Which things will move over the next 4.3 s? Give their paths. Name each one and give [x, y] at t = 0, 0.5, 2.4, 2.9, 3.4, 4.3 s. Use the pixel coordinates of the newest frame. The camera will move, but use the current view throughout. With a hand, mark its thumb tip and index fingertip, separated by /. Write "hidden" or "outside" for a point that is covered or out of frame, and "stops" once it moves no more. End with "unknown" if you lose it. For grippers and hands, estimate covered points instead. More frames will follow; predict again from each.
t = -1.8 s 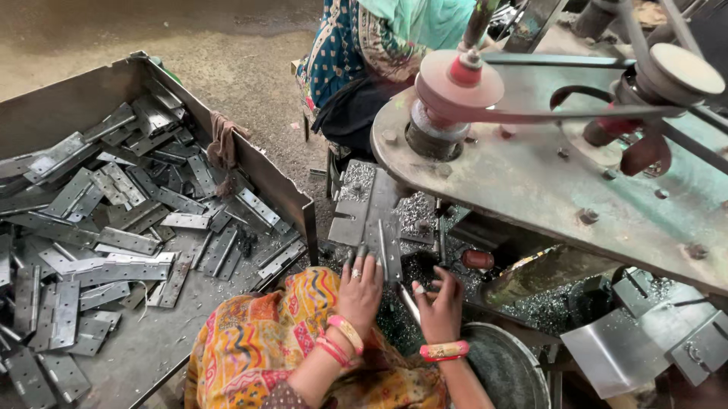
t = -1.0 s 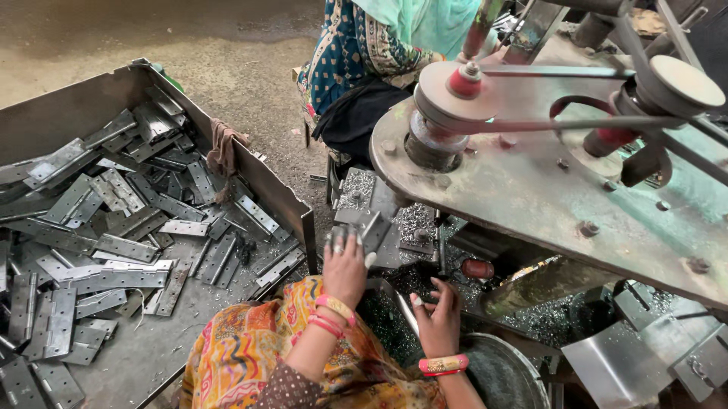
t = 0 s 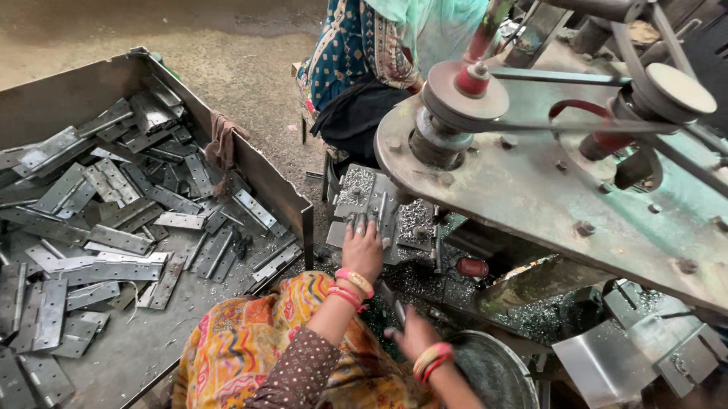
steel hinge: [118, 241] [118, 241] [118, 241] [154, 265] [195, 272] [369, 242]
metal drill press lever: [397, 311] [392, 320] hidden hidden [410, 288] [396, 299]
left hand: [379, 244]/[375, 231] [377, 256]/[372, 247] [140, 268]/[142, 257] [123, 266]/[108, 251] [167, 273]/[169, 258] [367, 278]/[373, 260]

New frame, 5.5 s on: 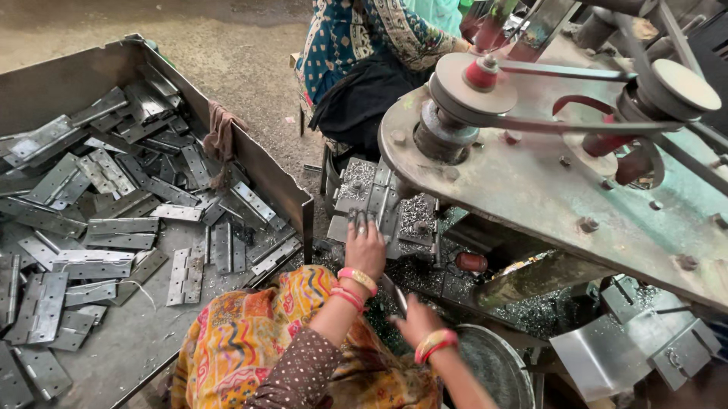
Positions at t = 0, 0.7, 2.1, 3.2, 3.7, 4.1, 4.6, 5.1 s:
steel hinge: [382, 212] [383, 213] [387, 204] [392, 247] [370, 220] [383, 233] [385, 224] [384, 212]
metal drill press lever: [399, 299] [395, 324] [395, 316] [416, 300] [413, 304] [411, 304] [393, 323] [397, 310]
left hand: [378, 244]/[374, 231] [378, 246]/[374, 234] [383, 238]/[382, 226] [381, 273]/[384, 261] [392, 236]/[390, 224] [384, 260]/[375, 235] [381, 251]/[376, 238] [384, 238]/[376, 231]
right hand: [392, 323]/[409, 309] [389, 338]/[403, 329] [390, 337]/[406, 325] [421, 283]/[445, 267] [421, 284]/[444, 269] [417, 288]/[437, 271] [387, 344]/[403, 318] [388, 331]/[408, 319]

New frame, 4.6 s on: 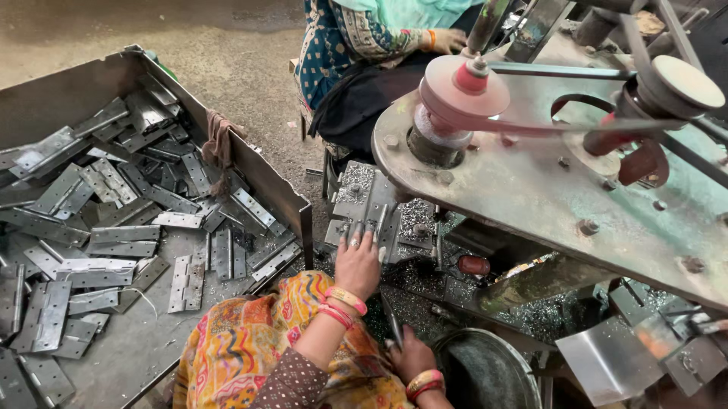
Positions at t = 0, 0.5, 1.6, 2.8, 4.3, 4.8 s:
steel hinge: [380, 227] [380, 215] [384, 205] [380, 192] stops
rust-stained steel hinge: [187, 283] [187, 283] [187, 283] [187, 283] [178, 321] [245, 292]
metal drill press lever: [394, 326] [397, 313] [401, 301] [411, 302] [405, 293] [407, 296]
left hand: [378, 254]/[373, 241] [381, 241]/[373, 234] [379, 243]/[377, 233] [347, 244]/[343, 236] [176, 301]/[166, 291] [167, 334]/[172, 323]
right hand: [388, 347]/[403, 321] [389, 334]/[409, 322] [389, 327]/[411, 314] [413, 310]/[424, 293] [417, 289]/[427, 276] [409, 292]/[418, 279]

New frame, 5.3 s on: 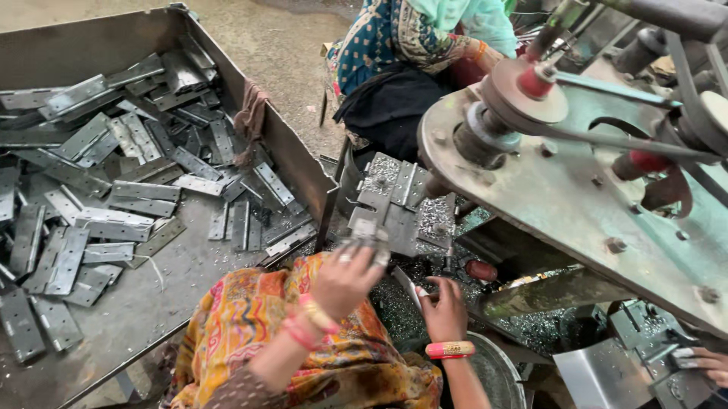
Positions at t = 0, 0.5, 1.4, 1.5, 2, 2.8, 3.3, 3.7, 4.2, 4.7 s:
rust-stained steel hinge: [366, 236] [402, 227] [404, 207] [404, 214] [408, 201] [406, 189] [410, 248] [388, 217] [406, 223] [402, 218]
metal drill press lever: [413, 293] [417, 297] [405, 316] [402, 320] [404, 320] [402, 313] [428, 300] [425, 300] [424, 299] [399, 317]
left hand: [367, 272]/[378, 258] [393, 251]/[391, 239] [398, 233]/[395, 221] [399, 241]/[394, 229] [400, 236]/[399, 226] [396, 221]/[398, 210] [399, 272]/[400, 263] [409, 241]/[409, 228] [403, 254]/[397, 239] [402, 248]/[394, 239]
right hand: [419, 289]/[432, 279] [419, 294]/[428, 282] [396, 332]/[411, 319] [395, 338]/[409, 328] [395, 337]/[411, 328] [395, 332]/[412, 318] [433, 284]/[460, 269] [434, 286]/[459, 272] [430, 286]/[453, 271] [392, 332]/[406, 319]

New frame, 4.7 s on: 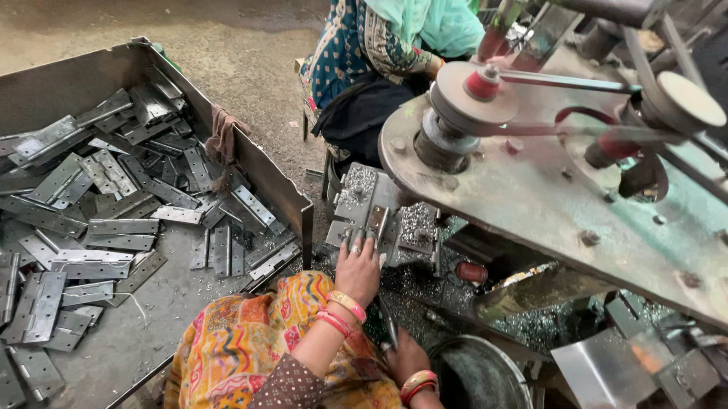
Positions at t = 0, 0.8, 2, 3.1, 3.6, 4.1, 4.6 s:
rust-stained steel hinge: [380, 227] [381, 216] [387, 197] [381, 194] stops
steel hinge: [92, 264] [92, 264] hidden [91, 261] [117, 263] [132, 266] [296, 256]
metal drill press lever: [390, 327] [393, 318] [403, 319] hidden hidden [412, 302] [395, 297]
left hand: [382, 258]/[374, 249] [376, 251]/[375, 239] [381, 239]/[379, 235] [103, 245]/[86, 244] [120, 256]/[101, 254] [153, 265]/[159, 258] [318, 282]/[321, 269]
right hand: [384, 343]/[398, 329] [385, 340]/[406, 323] [397, 337]/[413, 322] [357, 256]/[368, 243] [366, 261]/[375, 249] [420, 290]/[429, 278] [401, 297]/[411, 285]

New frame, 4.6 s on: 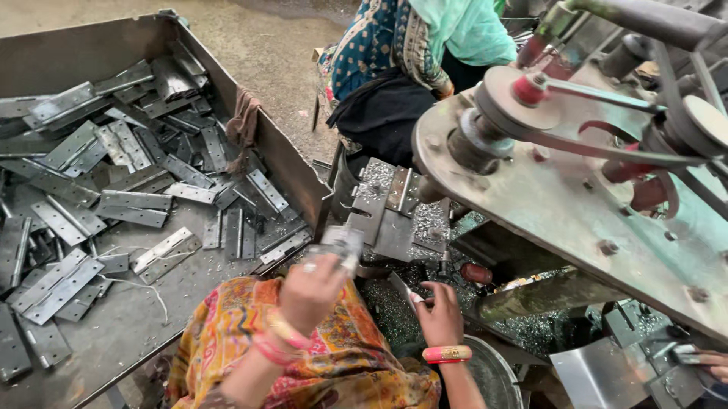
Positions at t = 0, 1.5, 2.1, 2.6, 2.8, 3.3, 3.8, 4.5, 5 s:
steel hinge: [341, 248] [403, 223] [407, 208] [410, 197] [409, 194] [422, 263] [401, 225] [408, 224] [409, 215]
metal drill press lever: [408, 295] [398, 328] [398, 326] [399, 324] [398, 316] [426, 313] [420, 310] [401, 311] [407, 303]
left hand: [338, 275]/[342, 262] [398, 246]/[391, 234] [397, 240]/[393, 232] [394, 222]/[395, 210] [390, 224]/[390, 222] [395, 278]/[399, 266] [395, 242]/[390, 225] [397, 247]/[390, 236] [399, 243]/[393, 232]
right hand: [414, 295]/[425, 284] [393, 339]/[409, 334] [390, 338]/[406, 336] [390, 342]/[407, 328] [392, 337]/[407, 326] [433, 290]/[459, 276] [430, 290]/[454, 276] [396, 327]/[419, 307] [395, 325]/[414, 312]

